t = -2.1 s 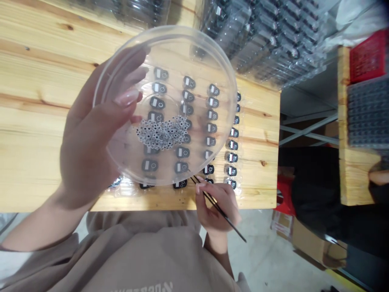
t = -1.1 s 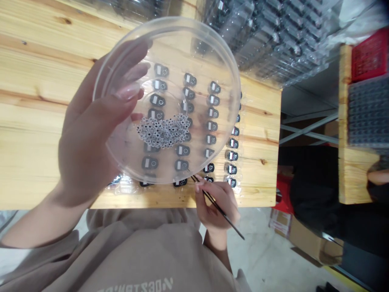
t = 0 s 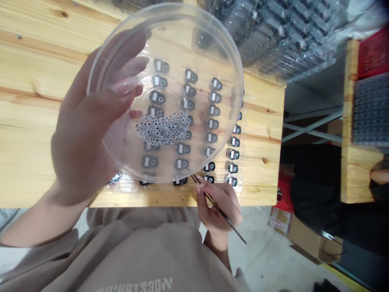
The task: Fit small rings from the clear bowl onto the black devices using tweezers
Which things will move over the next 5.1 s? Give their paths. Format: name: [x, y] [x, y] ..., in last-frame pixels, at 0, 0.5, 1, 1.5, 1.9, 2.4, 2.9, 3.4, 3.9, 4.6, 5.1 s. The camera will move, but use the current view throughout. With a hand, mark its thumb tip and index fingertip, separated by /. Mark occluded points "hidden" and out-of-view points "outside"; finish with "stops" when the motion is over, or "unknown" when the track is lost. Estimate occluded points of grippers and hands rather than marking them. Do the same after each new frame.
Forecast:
black tweezers: [216, 205] [219, 205] [218, 206] [216, 203] [215, 202] [217, 202] [219, 201] [221, 201] [225, 194] [225, 191] [227, 193]
left hand: [145, 100]/[135, 36] [138, 93]/[133, 36] [135, 101]/[133, 34] [132, 109]/[134, 32] [138, 100]/[136, 35] [147, 105]/[145, 46] [140, 88]/[132, 39] [137, 93]/[136, 39] [149, 97]/[134, 39] [135, 95]/[138, 37] [130, 96]/[134, 32]

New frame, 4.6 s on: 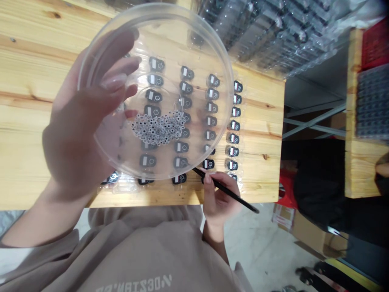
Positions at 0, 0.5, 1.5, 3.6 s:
clear plastic bowl of small rings: [156, 94] [156, 93] [168, 112] [136, 73]
black tweezers: [224, 188] [226, 191] [216, 205] [225, 186]
left hand: [127, 94]/[127, 35] [122, 95]/[124, 30] [137, 106]/[138, 52] [81, 73]/[89, 10]
right hand: [205, 176]/[209, 176] [206, 177]/[211, 178] [193, 179]/[192, 178] [204, 171]/[209, 168]

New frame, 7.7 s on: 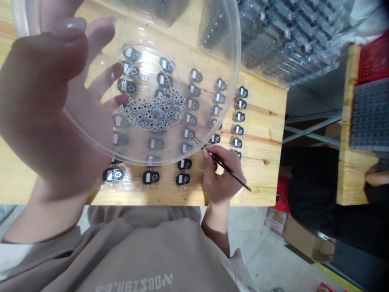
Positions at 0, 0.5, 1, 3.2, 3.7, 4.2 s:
clear plastic bowl of small rings: hidden [169, 88] [176, 94] [113, 40] [154, 88] [157, 94]
black tweezers: [222, 163] [225, 172] [230, 186] [269, 156] [211, 167] [195, 157]

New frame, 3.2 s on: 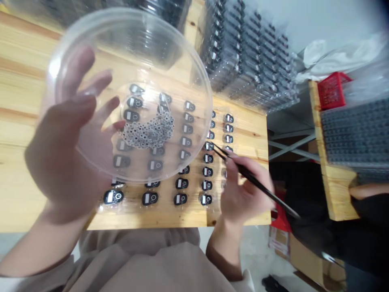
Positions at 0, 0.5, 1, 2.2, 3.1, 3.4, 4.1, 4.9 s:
clear plastic bowl of small rings: [132, 97] [161, 132] [164, 137] [113, 97] [124, 107] [146, 123] [153, 128] [125, 107]
black tweezers: [252, 179] [206, 190] [193, 181] [217, 133] [249, 132] [221, 158] [206, 152] [226, 121]
left hand: [91, 103]/[88, 55] [130, 113]/[122, 81] [131, 112]/[128, 84] [55, 59]/[43, 25] [75, 69]/[69, 43] [112, 89]/[105, 65] [117, 95]/[111, 72] [69, 70]/[62, 41]
right hand: [228, 160]/[232, 155] [185, 171]/[182, 162] [179, 167]/[172, 154] [208, 129]/[202, 128] [233, 126]/[228, 122] [206, 152]/[203, 148] [195, 146]/[190, 143] [217, 115]/[210, 116]

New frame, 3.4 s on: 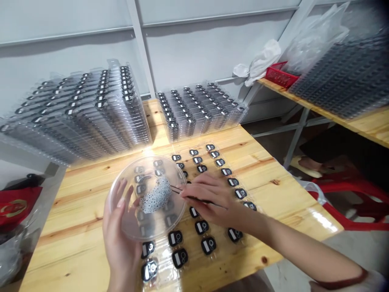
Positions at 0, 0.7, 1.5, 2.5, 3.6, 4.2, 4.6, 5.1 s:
clear plastic bowl of small rings: [148, 197] [152, 198] [133, 194] [135, 194] [149, 197] stops
black tweezers: [198, 198] [192, 196] [202, 160] [197, 164] [187, 194] [188, 192] [186, 194] [186, 194]
left hand: [124, 193]/[119, 180] [126, 195]/[122, 182] [106, 197]/[101, 184] [109, 197]/[104, 183] [122, 196]/[117, 183] [122, 197]/[118, 183] [125, 196]/[121, 182] [126, 195]/[121, 182]
right hand: [186, 198]/[181, 198] [183, 195]/[179, 195] [193, 160]/[191, 162] [189, 164]/[187, 164] [179, 192]/[170, 192] [179, 191]/[172, 191] [174, 192]/[170, 192] [175, 193]/[169, 193]

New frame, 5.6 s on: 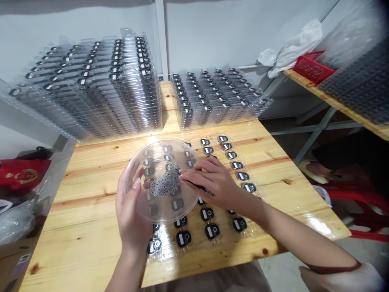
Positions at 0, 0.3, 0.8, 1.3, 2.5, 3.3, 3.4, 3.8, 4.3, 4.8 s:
clear plastic bowl of small rings: [163, 180] [163, 181] [150, 176] [144, 174] [145, 175] [146, 175] [146, 175] [147, 176] [152, 177] [160, 181]
black tweezers: [197, 185] [198, 184] [237, 139] [210, 136] [200, 155] [201, 156] [201, 155] [201, 154] [255, 163] [205, 200]
left hand: [140, 175]/[133, 161] [139, 176]/[133, 162] [124, 175]/[117, 161] [117, 174]/[111, 161] [120, 175]/[113, 161] [119, 175]/[113, 160] [120, 174]/[113, 161] [122, 175]/[114, 161] [125, 175]/[119, 163] [133, 178]/[128, 162]
right hand: [187, 179]/[182, 179] [189, 177]/[181, 178] [217, 141]/[217, 141] [201, 136]/[201, 140] [198, 151]/[192, 153] [200, 153]/[192, 155] [199, 152]/[193, 153] [195, 151]/[192, 152] [225, 159]/[226, 159] [191, 195]/[183, 194]

